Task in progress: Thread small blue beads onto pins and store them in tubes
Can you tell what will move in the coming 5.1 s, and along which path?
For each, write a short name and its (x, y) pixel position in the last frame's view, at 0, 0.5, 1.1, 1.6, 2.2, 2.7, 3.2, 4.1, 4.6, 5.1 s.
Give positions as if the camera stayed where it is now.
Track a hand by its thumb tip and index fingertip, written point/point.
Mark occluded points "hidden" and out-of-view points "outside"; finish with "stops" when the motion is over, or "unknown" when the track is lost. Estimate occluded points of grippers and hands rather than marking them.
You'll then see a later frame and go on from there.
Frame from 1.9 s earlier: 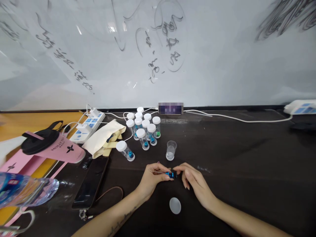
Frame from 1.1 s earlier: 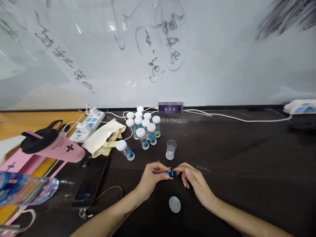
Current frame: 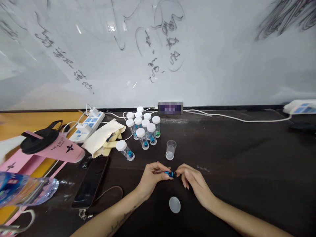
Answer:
right hand: (185, 170)/(177, 179) (185, 170)/(175, 175) (185, 170)/(176, 178) (185, 170)/(175, 175) (186, 170)/(175, 175) (175, 179)/(175, 174) (176, 179)/(174, 174) (183, 171)/(174, 174) (186, 170)/(175, 175) (181, 174)/(175, 174)

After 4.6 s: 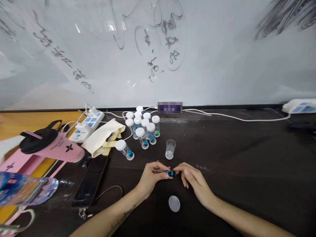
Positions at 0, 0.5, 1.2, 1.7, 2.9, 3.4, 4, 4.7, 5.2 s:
right hand: (185, 169)/(175, 174) (180, 173)/(174, 173) (176, 176)/(175, 178) (182, 171)/(174, 173) (184, 169)/(174, 172) (185, 169)/(174, 173) (181, 172)/(175, 174) (175, 178)/(174, 176) (177, 176)/(175, 174)

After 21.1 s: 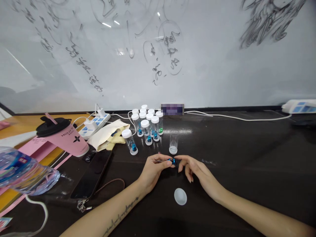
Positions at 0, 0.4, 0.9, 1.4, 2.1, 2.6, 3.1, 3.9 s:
pin with blue beads: (173, 161) (173, 161) (176, 168) (178, 171) (176, 167) (177, 167) (177, 168) (175, 165)
left hand: (172, 163)/(171, 159) (172, 163)/(171, 160) (178, 171)/(175, 166) (179, 176)/(176, 168) (177, 171)/(174, 165) (176, 171)/(174, 165) (177, 172)/(175, 166) (175, 167)/(173, 163)
right hand: (189, 159)/(176, 159) (189, 160)/(176, 158) (178, 169)/(178, 172) (181, 167)/(183, 181) (178, 171)/(179, 171) (179, 170)/(178, 167) (178, 170)/(180, 173) (187, 161)/(179, 170)

